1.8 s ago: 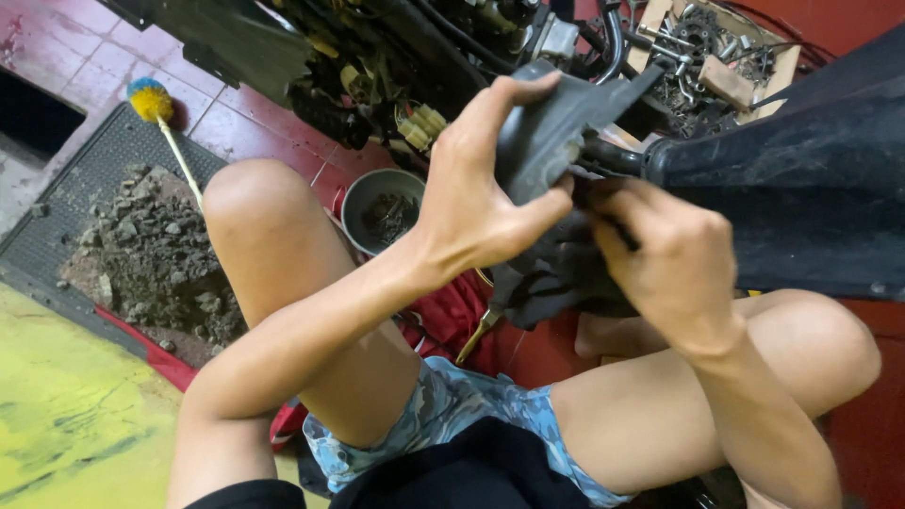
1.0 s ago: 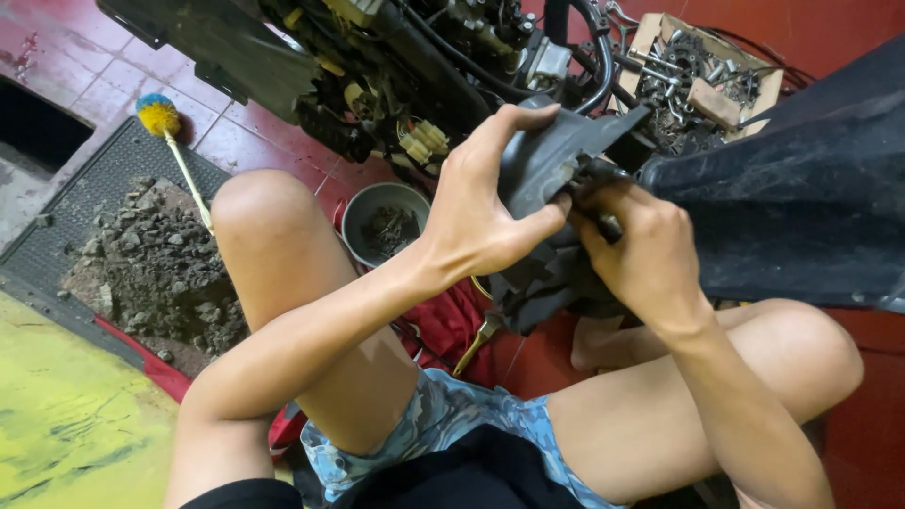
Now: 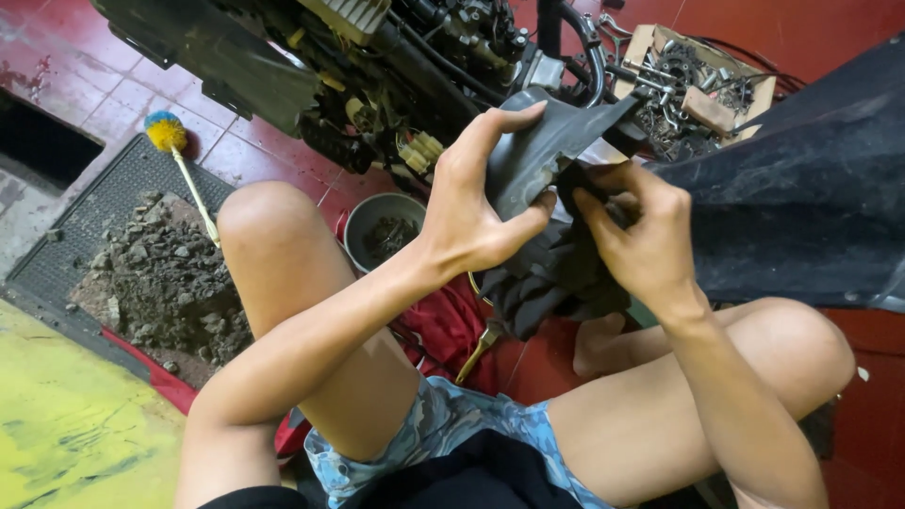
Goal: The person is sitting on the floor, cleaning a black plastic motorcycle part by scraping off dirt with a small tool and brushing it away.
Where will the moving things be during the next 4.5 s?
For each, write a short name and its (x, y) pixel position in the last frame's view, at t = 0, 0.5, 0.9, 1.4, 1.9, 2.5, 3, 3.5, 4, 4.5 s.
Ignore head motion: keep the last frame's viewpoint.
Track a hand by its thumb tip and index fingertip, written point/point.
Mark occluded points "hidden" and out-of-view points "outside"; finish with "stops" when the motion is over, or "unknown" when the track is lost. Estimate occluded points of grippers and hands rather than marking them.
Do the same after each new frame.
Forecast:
black plastic motorcycle cover: (549, 150) (559, 159) (555, 159) (553, 169) (514, 150) (509, 148) (506, 158) (509, 164) (511, 173) (553, 194)
yellow-handled paintbrush: (479, 351) (479, 351) (479, 351) (479, 351) (479, 351) (479, 351) (504, 347) (533, 343) (567, 338) (817, 198)
black cloth rag: (554, 271) (555, 276) (550, 280) (549, 283) (513, 256) (511, 282) (506, 303) (502, 326) (496, 351) (496, 351)
left hand: (541, 202)/(538, 111) (548, 219)/(554, 124) (550, 217)/(550, 121) (547, 229)/(550, 133) (519, 187)/(480, 113) (520, 177)/(484, 125) (528, 178)/(482, 118) (537, 177)/(490, 118) (485, 160)/(471, 113) (496, 172)/(502, 131)
right hand: (584, 200)/(595, 181) (586, 203)/(591, 185) (581, 207)/(584, 185) (585, 213)/(588, 189) (578, 209)/(587, 187) (467, 271)/(464, 254) (453, 330)/(449, 321) (482, 356)/(479, 350) (557, 352)/(554, 346) (847, 184)/(843, 183)

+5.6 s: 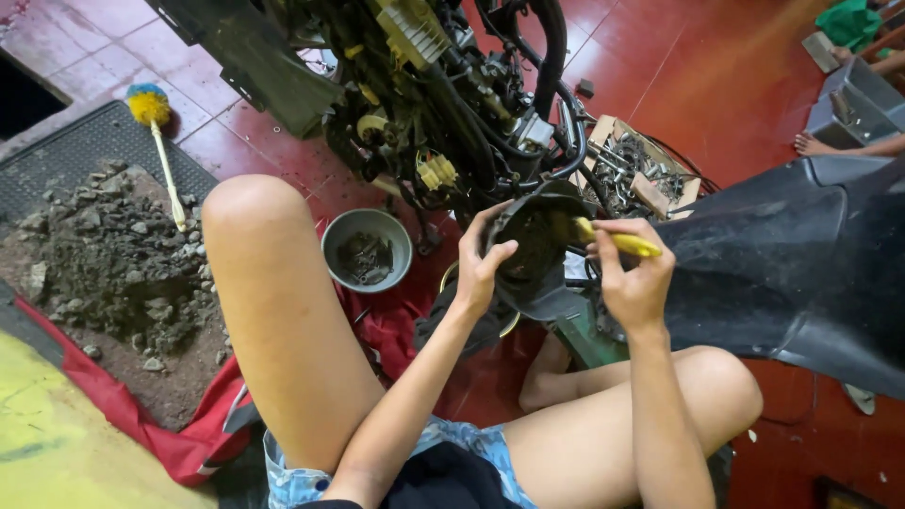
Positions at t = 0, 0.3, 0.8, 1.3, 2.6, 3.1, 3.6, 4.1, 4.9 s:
black plastic motorcycle cover: (537, 249) (538, 248) (532, 250) (528, 247) (534, 244) (532, 251) (535, 251) (535, 245) (528, 228)
yellow-handled paintbrush: (608, 239) (598, 240) (604, 251) (585, 278) (603, 260) (560, 280) (605, 253) (578, 275) (618, 262)
left hand: (518, 244)/(513, 205) (515, 245)/(507, 202) (521, 246)/(505, 202) (516, 249)/(501, 201) (503, 250)/(503, 198) (513, 256)/(507, 208) (534, 263)/(518, 209) (538, 256)/(510, 201) (531, 272)/(506, 206)
right hand: (595, 230)/(592, 229) (580, 232)/(580, 235) (585, 244)/(580, 246) (574, 258)/(563, 269) (594, 248)/(579, 265) (565, 259)/(556, 275) (610, 239)/(593, 252) (582, 253)/(573, 270) (636, 252)/(626, 259)

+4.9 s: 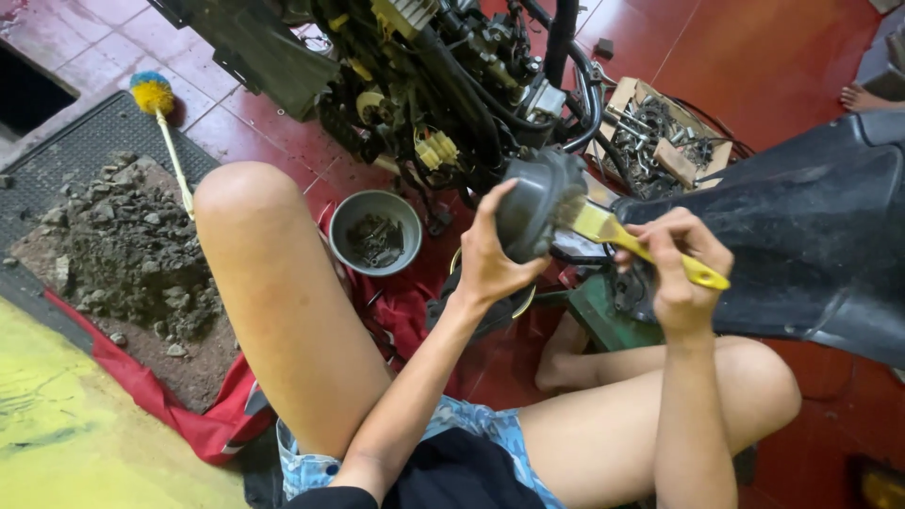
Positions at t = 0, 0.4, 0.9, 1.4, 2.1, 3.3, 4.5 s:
black plastic motorcycle cover: (539, 205) (552, 207) (547, 200) (550, 203) (549, 203) (539, 224) (531, 215)
yellow-handled paintbrush: (636, 245) (701, 241) (690, 240) (698, 250) (666, 261) (605, 236) (673, 233)
left hand: (541, 252)/(515, 182) (551, 257)/(523, 186) (545, 257)/(516, 184) (545, 262)/(505, 195) (547, 257)/(506, 189) (524, 227)/(501, 179) (529, 265)/(508, 195)
right hand: (658, 232)/(646, 239) (748, 233)/(731, 241) (724, 232)/(710, 238) (748, 242)/(730, 246) (704, 237)/(691, 251) (603, 224)/(597, 239) (656, 232)/(676, 242)

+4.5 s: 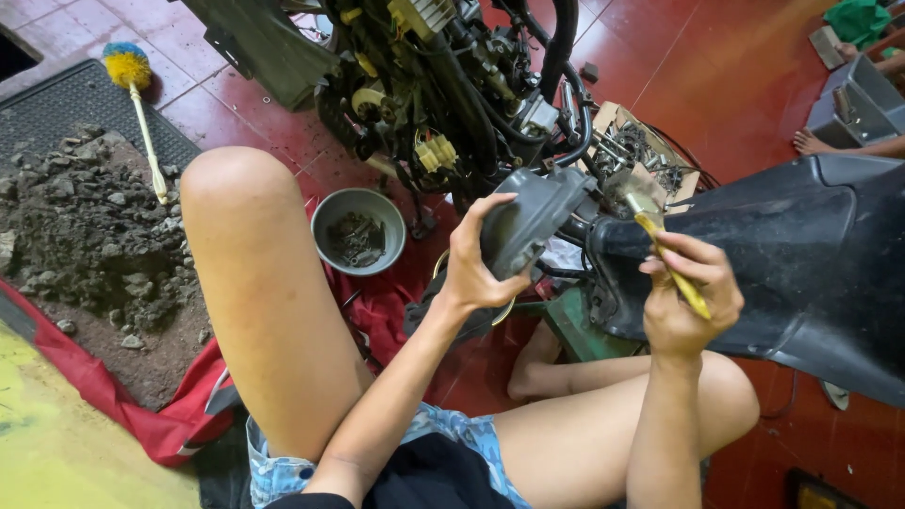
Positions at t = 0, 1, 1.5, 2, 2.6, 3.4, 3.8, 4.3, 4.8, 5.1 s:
black plastic motorcycle cover: (532, 221) (537, 218) (544, 221) (547, 220) (541, 219) (536, 216) (526, 209) (515, 207) stops
yellow-handled paintbrush: (665, 249) (652, 243) (669, 235) (675, 239) (662, 230) (665, 234) (673, 238) (581, 250) (603, 230) (578, 260)
left hand: (525, 270)/(512, 199) (529, 267)/(515, 197) (531, 270)/(516, 201) (536, 270)/(522, 200) (531, 268)/(518, 193) (526, 266)/(513, 194) (528, 246)/(500, 177) (487, 218)/(462, 163) (484, 219)/(460, 167) (491, 222)/(466, 166)
right hand: (648, 247)/(667, 257) (642, 241)/(660, 256) (669, 233)/(691, 237) (666, 239)/(693, 244) (670, 225)/(683, 233) (672, 234)/(681, 236) (696, 241)/(696, 240) (580, 242)/(587, 248) (596, 224)/(603, 231) (569, 250)/(578, 254)

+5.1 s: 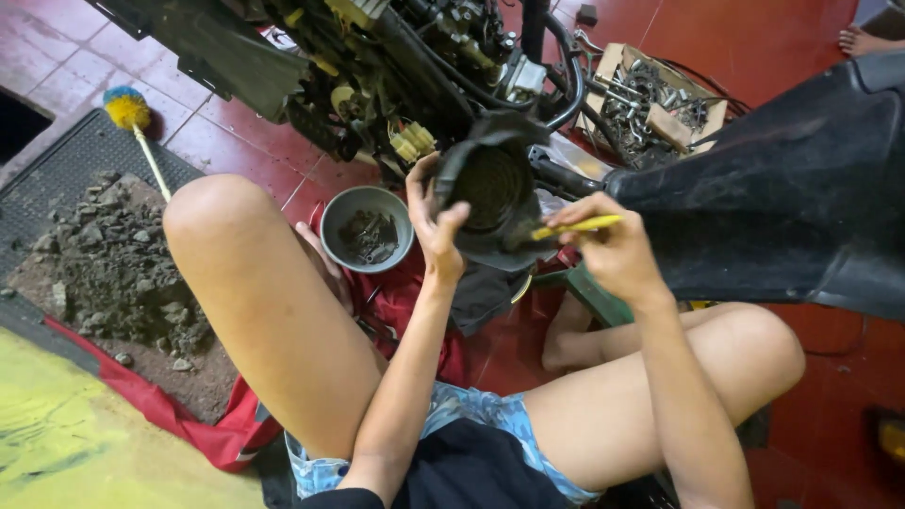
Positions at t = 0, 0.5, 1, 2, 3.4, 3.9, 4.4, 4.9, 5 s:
black plastic motorcycle cover: (492, 189) (493, 181) (493, 180) (497, 182) (485, 176) (488, 177) (490, 190) (472, 193) (473, 201)
yellow-handled paintbrush: (568, 228) (583, 201) (588, 206) (610, 206) (579, 195) (566, 214) (537, 238) (536, 204) (529, 215)
left hand: (468, 207)/(433, 154) (466, 200)/(436, 155) (466, 196)/(439, 152) (460, 196)/(442, 151) (456, 194)/(428, 148) (456, 209)/(428, 152) (475, 217)/(432, 157) (471, 219)/(423, 155) (462, 223)/(421, 152)
right hand: (558, 219)/(568, 221) (561, 204)/(568, 210) (565, 209)/(570, 209) (561, 215)/(573, 218) (562, 202)/(564, 217) (559, 231)/(572, 230) (532, 237)/(541, 243) (564, 209)/(575, 211) (557, 217)/(570, 214)

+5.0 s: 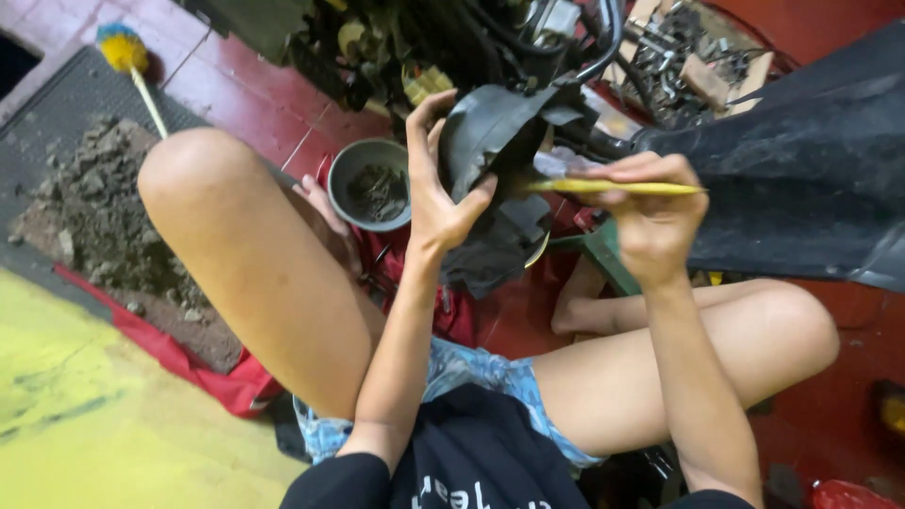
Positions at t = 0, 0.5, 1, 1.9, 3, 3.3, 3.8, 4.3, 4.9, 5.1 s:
black plastic motorcycle cover: (506, 158) (440, 119) (450, 114) (493, 127) (543, 156) (551, 180) (556, 188) (561, 200) (571, 207) (573, 207)
yellow-handled paintbrush: (601, 187) (532, 204) (525, 182) (525, 182) hidden hidden hidden hidden hidden hidden
small red scraping tool: hidden hidden hidden (486, 302) (620, 195) (621, 216) (620, 217) (624, 230) (629, 242) (632, 244)
left hand: (492, 183)/(451, 98) (444, 158)/(381, 69) (462, 169)/(398, 66) (488, 199)/(442, 82) (525, 242)/(547, 162) (525, 259)/(565, 182) (532, 265)/(572, 189) (542, 279)/(579, 199) (548, 286)/(590, 211) (553, 284)/(593, 210)
right hand: (599, 183)/(615, 180) (538, 195)/(559, 185) (541, 209)/(595, 186) (507, 311)/(483, 301) (685, 171)/(640, 168) (625, 191)/(628, 190) (642, 195)/(646, 204) (639, 206)/(650, 207) (645, 214)/(655, 223) (649, 216)/(661, 224)

